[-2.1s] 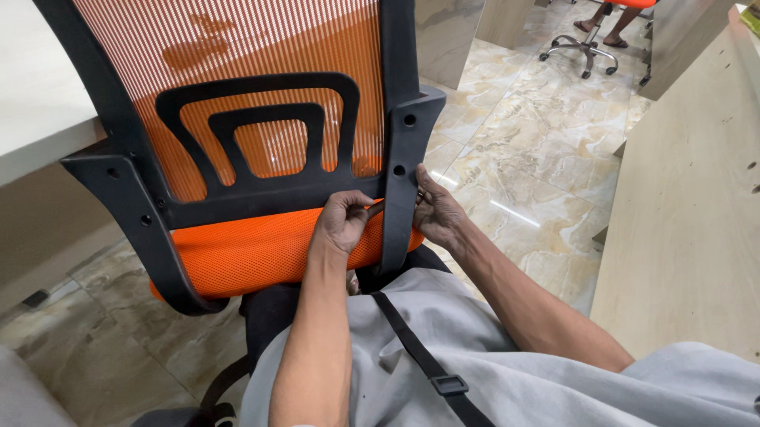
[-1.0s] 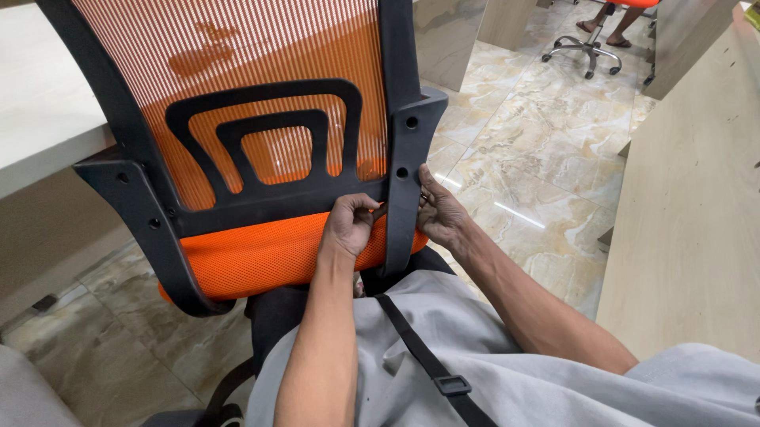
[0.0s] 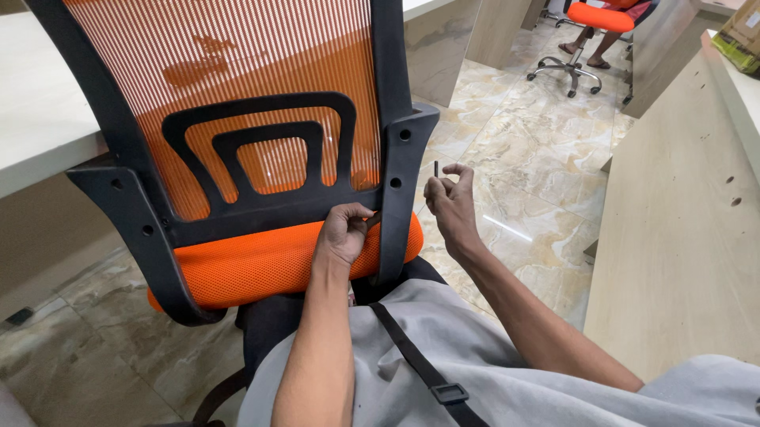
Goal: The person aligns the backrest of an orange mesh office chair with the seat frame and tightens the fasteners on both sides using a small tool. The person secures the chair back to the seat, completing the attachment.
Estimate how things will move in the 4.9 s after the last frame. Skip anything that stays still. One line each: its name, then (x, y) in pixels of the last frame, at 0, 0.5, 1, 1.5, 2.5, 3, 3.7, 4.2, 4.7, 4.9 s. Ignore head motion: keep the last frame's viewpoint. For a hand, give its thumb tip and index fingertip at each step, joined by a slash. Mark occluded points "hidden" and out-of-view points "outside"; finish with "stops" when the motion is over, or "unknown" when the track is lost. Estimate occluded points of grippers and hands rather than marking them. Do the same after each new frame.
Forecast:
orange mesh chair backrest: (237, 113) (237, 113) (237, 113) (237, 113) (237, 113) (237, 113) (237, 113) (237, 113) (260, 119) (275, 111)
black bolt: (436, 170) (399, 182) hidden hidden hidden hidden hidden hidden hidden hidden
right hand: (432, 181)/(437, 176) (400, 184)/(402, 182) (385, 177)/(402, 181) (396, 179)/(396, 173) (398, 180)/(398, 172) (387, 174)/(413, 180) (437, 178)/(431, 173) (422, 104)/(439, 99) (376, 71)/(381, 67) (386, 71)/(391, 69)

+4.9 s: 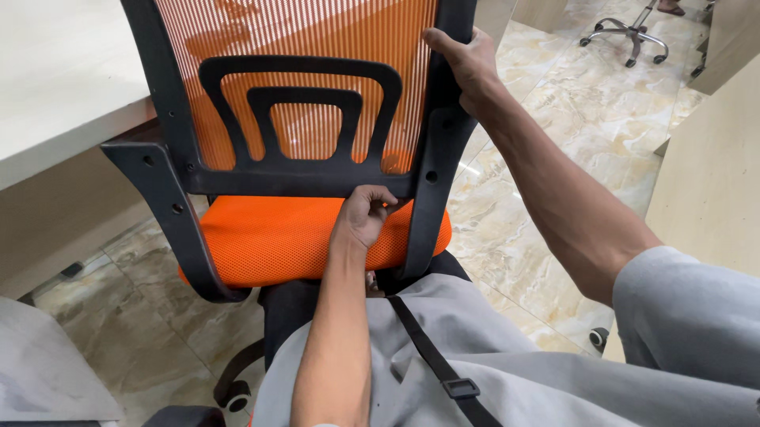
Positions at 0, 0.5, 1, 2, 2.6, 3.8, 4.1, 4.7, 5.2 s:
orange mesh chair backrest: (297, 83) (305, 79) (306, 86) (302, 89) (298, 93) (305, 73) (314, 69) (301, 50) (295, 35)
small dark hex key: (394, 205) (399, 205) (407, 207) (404, 215) (406, 213) (417, 212) (418, 215) hidden hidden
left hand: (390, 195)/(381, 192) (392, 193)/(378, 190) (399, 195)/(386, 194) (394, 199)/(377, 201) (398, 197)/(385, 201) (409, 196)/(410, 197) (414, 200)/(421, 196) (214, 98)/(218, 94) (186, 30)/(183, 29)
right hand: (426, 38)/(431, 35) (432, 35)/(441, 32) (430, 36)/(441, 27) (427, 42)/(435, 29) (423, 37)/(435, 26) (430, 35)/(440, 22) (438, 45)/(457, 27) (436, 52)/(447, 43) (447, 66)/(458, 58)

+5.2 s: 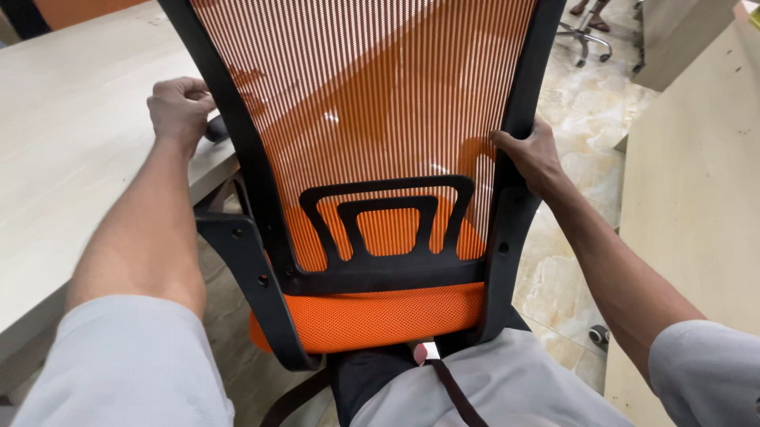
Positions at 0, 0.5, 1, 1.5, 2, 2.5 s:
orange mesh chair backrest: (374, 133) (375, 140) (370, 146) (390, 142) (391, 126) (395, 123)
dark metal bolt: hidden hidden hidden (170, 40) (456, 242) (425, 244)
left hand: (214, 94)/(211, 92) (215, 85)/(210, 78) (221, 61)/(214, 66) (175, 47)/(182, 48) (457, 249)/(464, 250) (428, 247)/(429, 238)
right hand: (493, 135)/(499, 123) (493, 133)/(499, 126) (488, 135)/(496, 128) (503, 133)/(510, 126) (507, 136)/(521, 125) (504, 140)/(523, 127)

